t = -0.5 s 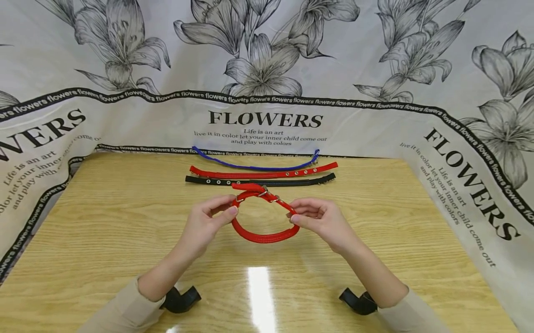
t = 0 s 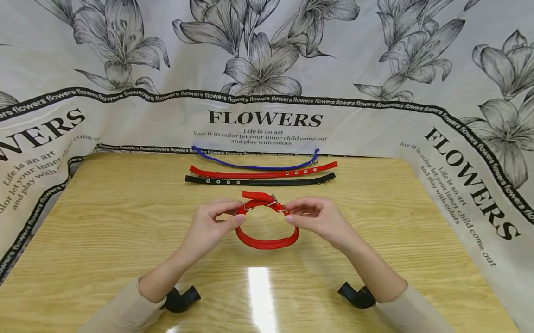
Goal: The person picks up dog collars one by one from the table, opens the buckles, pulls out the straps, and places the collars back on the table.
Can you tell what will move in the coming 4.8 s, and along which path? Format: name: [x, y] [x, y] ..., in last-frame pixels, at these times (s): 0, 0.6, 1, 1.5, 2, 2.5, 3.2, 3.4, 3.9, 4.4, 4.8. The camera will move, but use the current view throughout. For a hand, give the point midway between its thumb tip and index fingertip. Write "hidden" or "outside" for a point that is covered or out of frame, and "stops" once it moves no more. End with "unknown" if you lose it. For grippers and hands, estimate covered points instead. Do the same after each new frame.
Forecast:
red dog collar with metal buckle: [266, 244] [267, 245] [268, 247] [267, 249] [268, 251] [266, 254] [265, 255] [262, 257] stops

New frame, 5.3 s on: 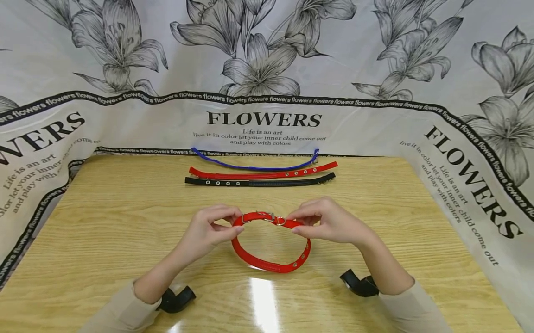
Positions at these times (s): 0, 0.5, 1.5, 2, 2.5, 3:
red dog collar with metal buckle: [264, 265] [262, 248] [258, 206] [259, 195] stops
left hand: [252, 224] [239, 211] [211, 185] [202, 181] [201, 184] [198, 187]
right hand: [298, 227] [324, 213] [342, 184] [343, 182] [341, 183] [340, 186]

